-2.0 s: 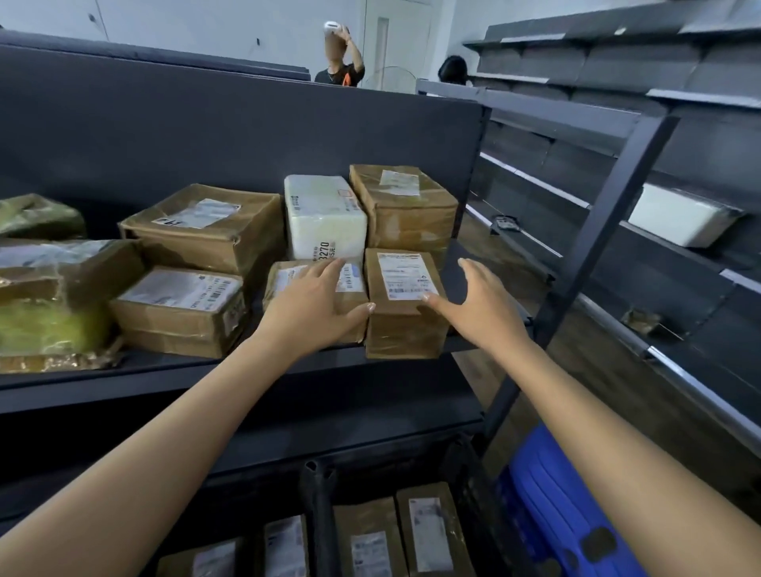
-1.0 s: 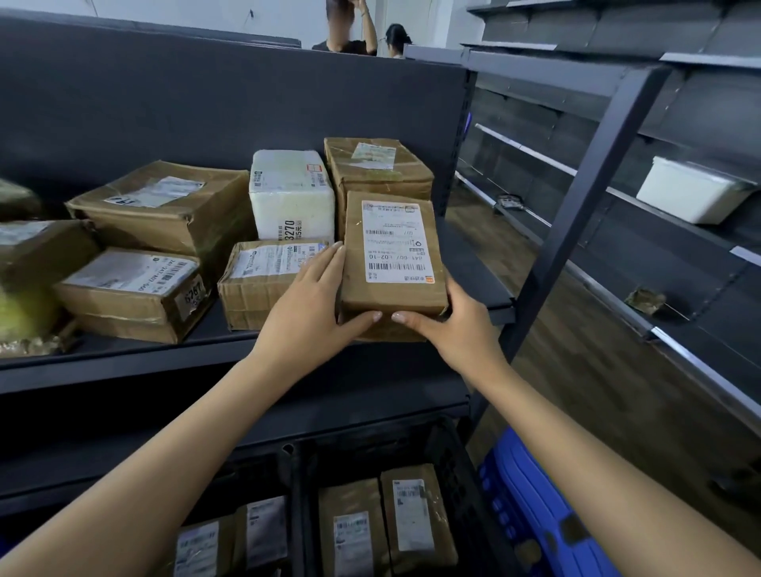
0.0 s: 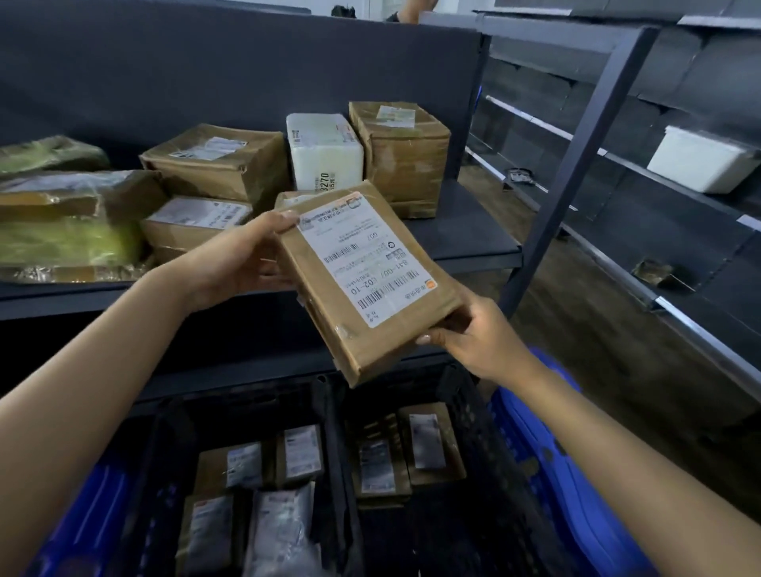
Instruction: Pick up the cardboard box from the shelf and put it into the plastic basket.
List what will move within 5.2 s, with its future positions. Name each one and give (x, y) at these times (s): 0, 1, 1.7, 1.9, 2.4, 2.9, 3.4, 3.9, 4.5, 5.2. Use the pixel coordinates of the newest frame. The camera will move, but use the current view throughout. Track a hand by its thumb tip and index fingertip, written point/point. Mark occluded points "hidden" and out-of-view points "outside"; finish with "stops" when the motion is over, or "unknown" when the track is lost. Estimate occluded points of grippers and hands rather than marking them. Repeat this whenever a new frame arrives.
flat cardboard box with orange-logo label: (366, 277) (286, 336) (256, 312) (261, 317) (247, 364) (251, 417) (244, 507) outside outside outside
left hand: (296, 218)/(310, 234) (169, 274)/(241, 311) (223, 334)/(255, 323) (248, 353)/(256, 325) (250, 381)/(250, 368) (223, 422)/(215, 396) (201, 518)/(186, 480) (190, 521)/(174, 492) (209, 534)/(193, 496) (215, 542)/(200, 509)
right hand: (406, 330)/(411, 272) (359, 352)/(366, 316) (315, 337)/(310, 313) (301, 359)/(308, 318) (286, 393)/(318, 338) (274, 433)/(281, 416) (259, 518)/(270, 506) outside outside outside

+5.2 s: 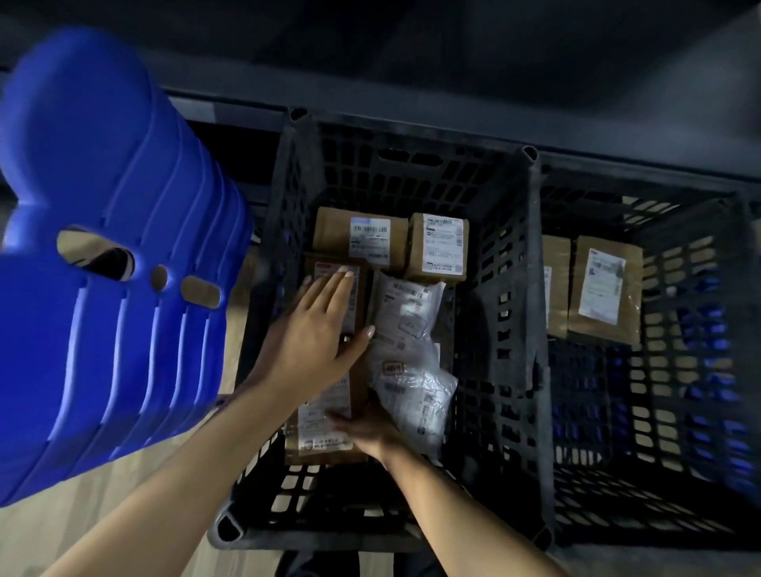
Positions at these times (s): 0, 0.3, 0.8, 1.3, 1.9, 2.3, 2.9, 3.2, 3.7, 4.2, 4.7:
flat cardboard box with orange-logo label: (325, 416) (344, 415) stops
left hand: (371, 326)/(346, 278) (389, 299)/(357, 225) outside unknown
right hand: (327, 421)/(344, 391) (368, 335)/(414, 290) outside unknown

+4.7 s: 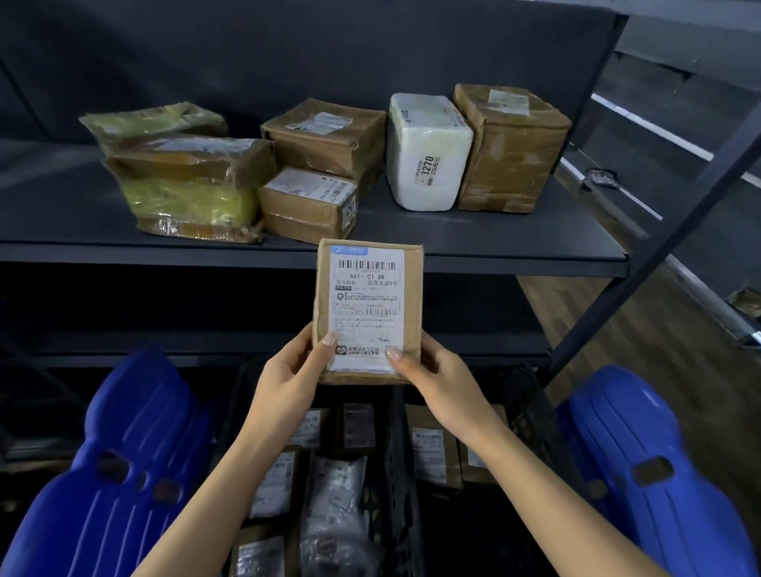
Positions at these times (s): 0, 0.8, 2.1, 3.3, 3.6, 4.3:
small cardboard box with blue-marked label: (369, 310) (339, 476) (331, 485) (318, 459) stops
left hand: (338, 333)/(344, 320) (294, 467)/(277, 432) (305, 475)/(286, 447) (279, 258)/(246, 210) (272, 233)/(240, 189) (282, 229)/(254, 188)
right hand: (387, 349)/(386, 319) (345, 497)/(350, 486) (331, 502)/(347, 486) (328, 237)/(363, 197) (318, 219)/(346, 177) (323, 218)/(341, 180)

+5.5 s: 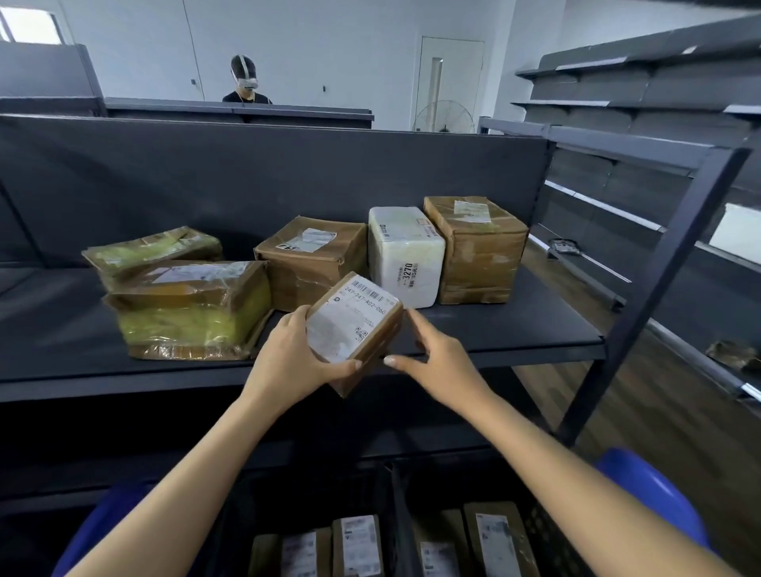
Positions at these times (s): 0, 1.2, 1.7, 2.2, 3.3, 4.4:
small cardboard box with large white label: (352, 330) (359, 341) (338, 369) (335, 464) (275, 543) (272, 537)
left hand: (361, 365)/(309, 303) (351, 360)/(349, 340) (332, 400)/(317, 352) (289, 506)/(268, 457) outside/(259, 529) outside/(262, 535)
right hand: (383, 360)/(404, 301) (379, 398)/(399, 340) (356, 403)/(350, 379) (350, 490)/(349, 471) (279, 574)/(276, 559) (273, 563)/(280, 548)

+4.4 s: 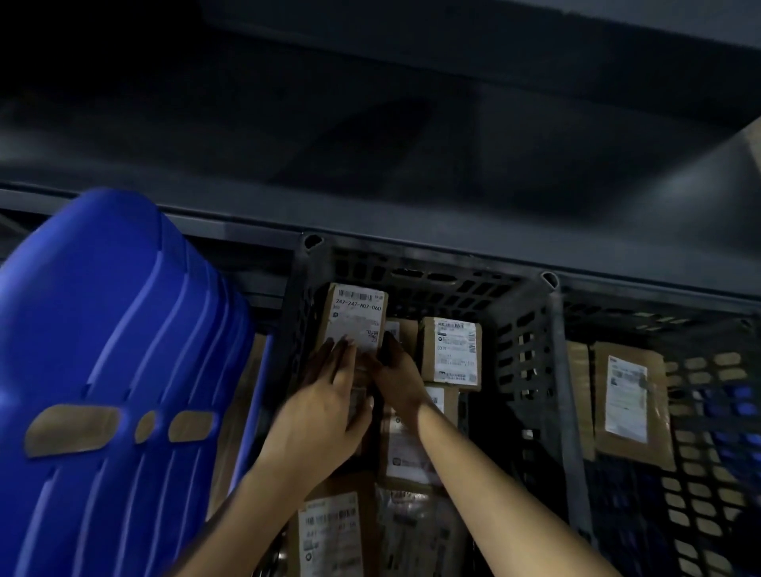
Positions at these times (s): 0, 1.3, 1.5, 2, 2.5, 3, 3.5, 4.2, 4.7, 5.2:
left hand: (376, 390)/(353, 326) (456, 12)/outside unknown
right hand: (356, 350)/(361, 333) (596, 16)/outside unknown

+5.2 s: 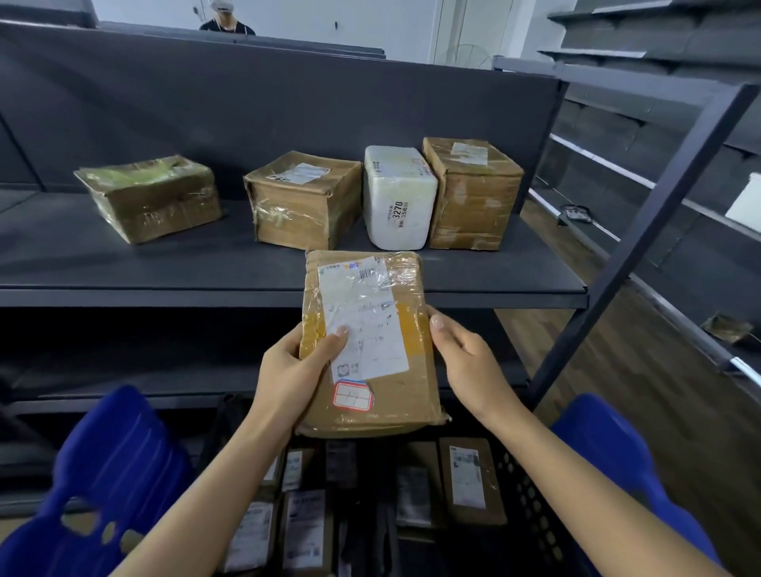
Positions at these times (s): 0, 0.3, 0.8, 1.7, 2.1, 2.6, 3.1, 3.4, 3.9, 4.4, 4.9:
cardboard box with yellow tape and red sticker: (366, 341) (360, 340) (351, 326) (407, 335) (466, 410) (480, 473) (471, 559) (463, 565) (451, 569) (461, 528) (461, 528)
left hand: (345, 331)/(345, 331) (344, 336)/(337, 322) (322, 340)/(328, 333) (346, 341)/(355, 339) (404, 421)/(379, 383) (433, 461)/(409, 418) (456, 507)/(435, 462) (452, 529)/(433, 485) (447, 565)/(432, 523) (455, 536)/(442, 491) (439, 378)/(422, 332)
right hand: (424, 317)/(404, 302) (389, 334)/(389, 310) (384, 320)/(385, 291) (438, 379)/(425, 373) (483, 447)/(475, 437) (490, 515)/(484, 506) outside outside outside (458, 543)/(464, 524) (461, 366)/(476, 333)

